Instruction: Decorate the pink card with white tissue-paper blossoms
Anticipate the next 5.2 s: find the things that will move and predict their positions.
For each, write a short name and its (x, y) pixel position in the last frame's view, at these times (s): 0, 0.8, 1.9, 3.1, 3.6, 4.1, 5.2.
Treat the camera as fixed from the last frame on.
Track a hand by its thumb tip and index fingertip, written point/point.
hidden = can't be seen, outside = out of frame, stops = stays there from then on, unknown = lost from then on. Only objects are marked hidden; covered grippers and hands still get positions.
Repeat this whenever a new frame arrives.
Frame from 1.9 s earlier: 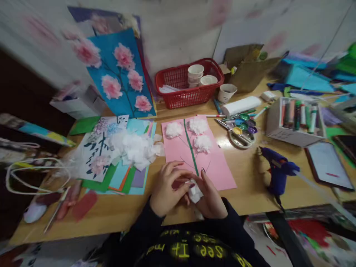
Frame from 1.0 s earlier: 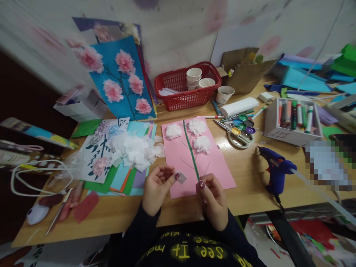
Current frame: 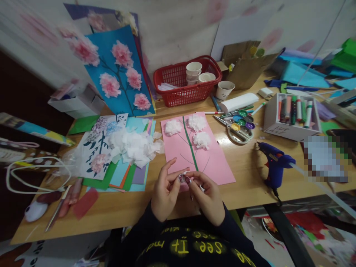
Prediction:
small stack of white tissue squares: (184, 178) (186, 177) (172, 183) (187, 176) (181, 179) (181, 176) (182, 182)
left hand: (181, 178)/(175, 160) (181, 179)/(176, 160) (167, 172)/(171, 168) (140, 164)/(134, 158) (179, 175)/(173, 162) (182, 178)/(177, 168) (181, 184)/(182, 180)
right hand: (188, 179)/(185, 177) (188, 176)/(187, 177) (179, 182)/(179, 183) (185, 173)/(185, 178) (184, 179)/(184, 182) (188, 178)/(188, 181) (192, 179)/(193, 196)

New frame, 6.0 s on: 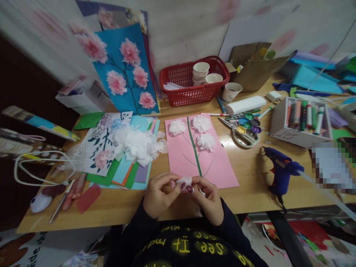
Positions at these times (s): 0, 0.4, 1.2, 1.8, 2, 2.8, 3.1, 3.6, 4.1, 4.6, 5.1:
small stack of white tissue squares: (185, 182) (183, 177) (187, 179) (178, 178) (177, 181) (200, 180) (192, 177) (192, 174) (194, 177) (197, 186) (188, 189)
left hand: (183, 184)/(185, 184) (153, 161)/(151, 155) (186, 184)/(191, 175) (167, 171)/(171, 172) (177, 176)/(178, 177) (197, 181)/(200, 179) (185, 174)/(189, 174) (175, 170)/(172, 171) (173, 171)/(175, 171) (180, 184)/(172, 187) (189, 194)/(175, 194)
right hand: (189, 187)/(188, 187) (189, 181)/(188, 184) (191, 181)/(186, 180) (185, 184)/(181, 184) (183, 184)/(179, 184) (218, 162)/(195, 156) (200, 173)/(191, 161) (193, 177)/(191, 171) (202, 182)/(194, 171) (190, 181)/(193, 185) (189, 187)/(190, 192)

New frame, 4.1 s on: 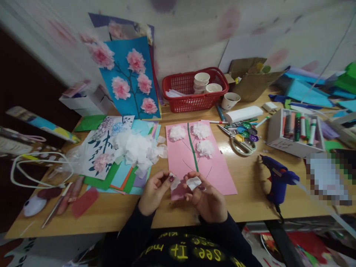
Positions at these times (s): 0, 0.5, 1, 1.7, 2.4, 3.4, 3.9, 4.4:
small stack of white tissue squares: (194, 183) (196, 192) (187, 195) (186, 195) (202, 198) (187, 182) (185, 179) (187, 185)
left hand: (173, 177)/(174, 176) (180, 190)/(171, 192) (189, 200)/(174, 200) (181, 193)/(184, 194) (176, 186)/(179, 187) (171, 178)/(169, 176) (149, 170)/(151, 163) (181, 186)/(190, 183)
right hand: (201, 189)/(194, 177) (189, 187)/(192, 191) (189, 193)/(189, 198) (191, 191)/(191, 197) (188, 190)/(194, 194) (195, 189)/(191, 191) (192, 186)/(189, 186) (191, 187)/(184, 185)

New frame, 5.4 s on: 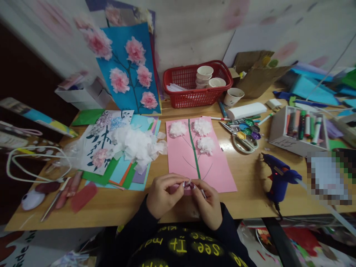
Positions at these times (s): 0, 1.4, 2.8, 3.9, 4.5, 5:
left hand: (183, 185)/(191, 182) (182, 185)/(190, 183) (165, 171)/(163, 164) (180, 184)/(186, 172) (180, 186)/(185, 173) (178, 186)/(183, 174)
right hand: (192, 185)/(185, 185) (190, 186)/(185, 187) (194, 186)/(189, 191) (188, 188)/(187, 192) (189, 187)/(188, 194) (189, 189)/(189, 196)

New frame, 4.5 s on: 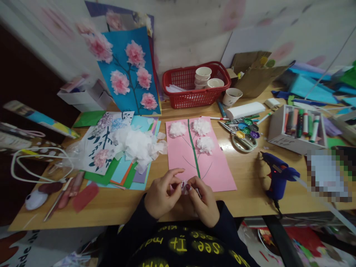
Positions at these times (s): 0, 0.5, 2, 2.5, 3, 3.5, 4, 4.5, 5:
small stack of white tissue squares: (185, 186) (185, 188) (186, 184) (200, 187) hidden hidden hidden (202, 181) (203, 179)
single white tissue square: hidden hidden hidden (181, 182) (178, 175) (145, 171) (159, 183) (182, 177) (185, 170)
left hand: (180, 185)/(185, 171) (178, 184)/(182, 173) (181, 187)/(183, 172) (180, 181)/(182, 173) (175, 176)/(176, 168) (141, 174)/(137, 162) (154, 182)/(156, 165) (180, 180)/(182, 177) (183, 170)/(187, 177)
right hand: (189, 186)/(188, 192) (188, 188)/(189, 194) (189, 186)/(188, 194) (200, 179)/(197, 184) (186, 187)/(187, 185) (154, 150)/(156, 153) (161, 180)/(164, 183) (187, 176)/(183, 178) (187, 174)/(185, 176)

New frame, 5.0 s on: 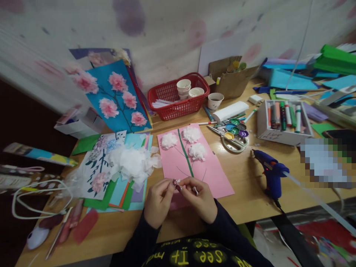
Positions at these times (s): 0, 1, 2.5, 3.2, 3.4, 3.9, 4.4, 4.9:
small stack of white tissue squares: (195, 190) (194, 185) (176, 187) (179, 187) (176, 188) (178, 183) (180, 186) (174, 185)
left hand: (174, 183)/(181, 189) (137, 168)/(133, 163) (177, 187)/(174, 195) (180, 194)/(184, 183) (171, 185)/(175, 182) (164, 184)/(169, 174) (179, 193)/(184, 181) (159, 176)/(159, 173)
right hand: (179, 187)/(178, 189) (195, 171)/(186, 173) (181, 189)/(180, 195) (183, 190)/(180, 190) (181, 191)/(178, 193) (182, 186)/(182, 190) (182, 187)/(181, 188) (182, 187)/(181, 194)

